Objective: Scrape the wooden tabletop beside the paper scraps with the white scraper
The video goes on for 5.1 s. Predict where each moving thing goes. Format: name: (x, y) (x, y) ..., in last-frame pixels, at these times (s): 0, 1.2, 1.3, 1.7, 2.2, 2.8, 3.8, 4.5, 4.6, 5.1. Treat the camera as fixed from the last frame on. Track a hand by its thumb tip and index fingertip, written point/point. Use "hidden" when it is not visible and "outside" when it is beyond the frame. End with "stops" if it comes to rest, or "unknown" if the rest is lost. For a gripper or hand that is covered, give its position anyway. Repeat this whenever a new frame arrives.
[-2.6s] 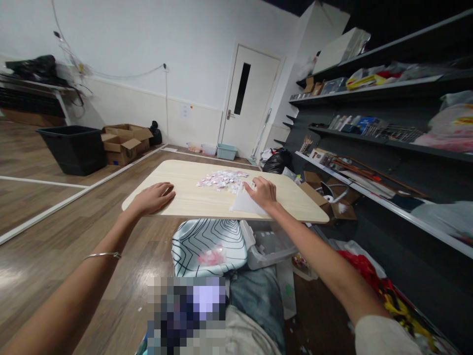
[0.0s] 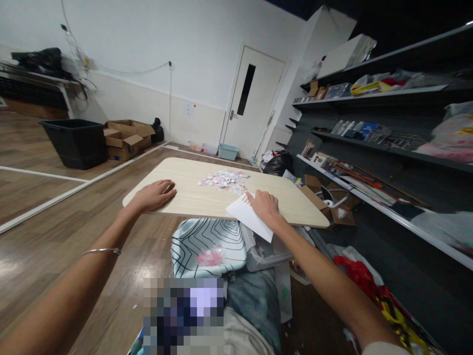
white scraper: (250, 215) (262, 202) (262, 203) (265, 211) (264, 212) (261, 211) stops
left hand: (175, 190)/(175, 187) (175, 190)/(174, 187) (175, 190)/(174, 187) (176, 189)/(174, 189) (209, 243)/(210, 240) (222, 229)/(216, 234) (136, 330)/(141, 320) (185, 304)/(166, 306) (183, 296)/(169, 307) (182, 299)/(168, 304)
right hand: (247, 192)/(255, 198) (258, 185)/(262, 191) (258, 186)/(263, 192) (255, 195)/(261, 202) stops

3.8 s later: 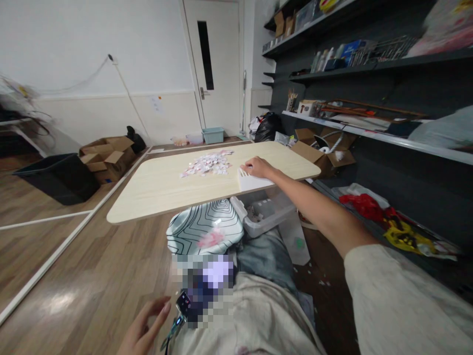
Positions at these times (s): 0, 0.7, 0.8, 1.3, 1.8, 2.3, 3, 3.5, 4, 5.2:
left hand: (166, 313)/(173, 304) (202, 282)/(190, 288) (198, 276)/(191, 288) (200, 279)/(191, 286) (194, 288)/(191, 286) (200, 286)/(191, 287) (199, 278)/(191, 285) (211, 268)/(207, 269) (195, 286)/(191, 288) (198, 281)/(192, 287)

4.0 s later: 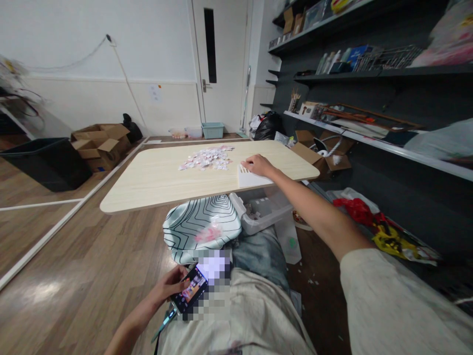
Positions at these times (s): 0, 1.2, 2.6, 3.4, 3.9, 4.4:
left hand: (189, 280)/(185, 282) (192, 275)/(186, 281) (196, 280)/(185, 280) (194, 274)/(184, 281) (195, 281)/(189, 280) (193, 276)/(196, 275)

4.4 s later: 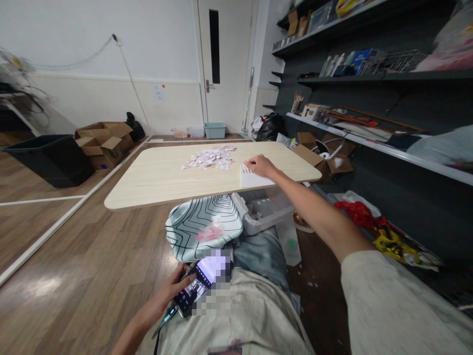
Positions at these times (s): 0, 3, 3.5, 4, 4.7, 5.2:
white scraper: (255, 177) (259, 164) (265, 167) (266, 170) stops
left hand: (194, 274)/(196, 273) (188, 276)/(190, 280) (175, 295)/(188, 279) (180, 287)/(186, 282) (193, 282)/(188, 280) unknown
right hand: (245, 163)/(253, 170) (256, 147)/(258, 152) (264, 151)/(264, 155) (264, 155)/(265, 160) (263, 157)/(264, 164) (263, 157)/(263, 163)

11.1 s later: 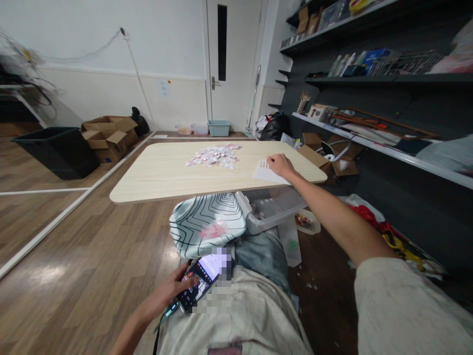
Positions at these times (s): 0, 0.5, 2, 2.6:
left hand: (200, 275)/(204, 266) (203, 282)/(201, 266) (185, 273)/(195, 265) (201, 276)/(205, 263)

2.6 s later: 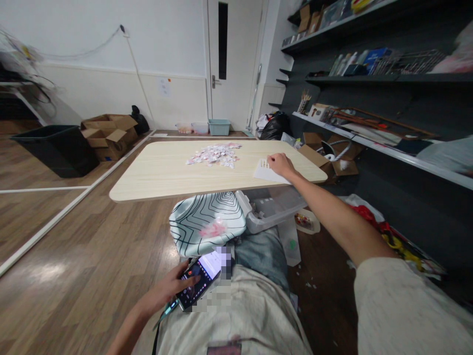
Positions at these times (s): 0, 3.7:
white scraper: (268, 171) (257, 179)
left hand: (201, 275)/(205, 262) (187, 272)/(197, 261)
right hand: (268, 157)/(268, 163) (248, 163)/(252, 171)

